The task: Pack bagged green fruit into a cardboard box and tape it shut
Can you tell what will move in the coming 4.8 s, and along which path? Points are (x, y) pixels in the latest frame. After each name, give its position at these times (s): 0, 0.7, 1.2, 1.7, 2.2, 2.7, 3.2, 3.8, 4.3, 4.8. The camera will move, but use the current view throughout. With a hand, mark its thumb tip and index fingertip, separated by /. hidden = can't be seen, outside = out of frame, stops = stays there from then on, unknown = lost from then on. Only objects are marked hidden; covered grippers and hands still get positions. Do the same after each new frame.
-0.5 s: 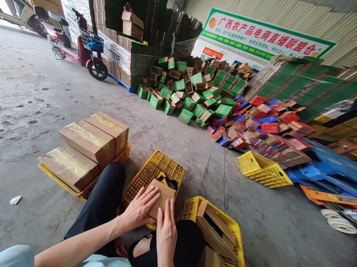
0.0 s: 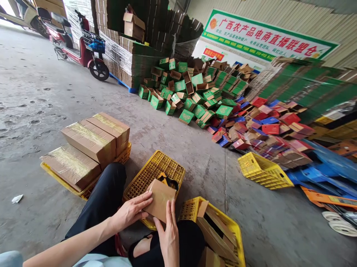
small brown cardboard box: (160, 202) (160, 198) (161, 199) (166, 207) (157, 205) (152, 201) stops
left hand: (147, 213)/(154, 198) (148, 210)/(153, 204) (148, 197)/(149, 198) unknown
right hand: (157, 217)/(170, 201) (150, 210)/(152, 197) (154, 202)/(167, 192) (174, 211)/(183, 202) (177, 212)/(179, 200) (170, 211)/(173, 206) (155, 212)/(164, 206) (141, 210)/(147, 200) (153, 218)/(160, 209) (137, 198)/(136, 187)

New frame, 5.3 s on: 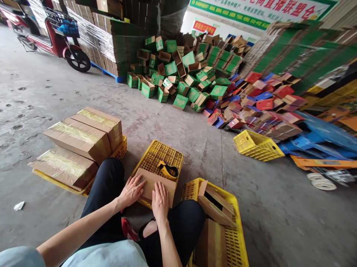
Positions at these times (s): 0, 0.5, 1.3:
left hand: (140, 187)/(145, 180) (143, 187)/(144, 177) (147, 202)/(150, 181)
right hand: (155, 191)/(155, 182) (166, 198)/(171, 189) (155, 196)/(162, 186)

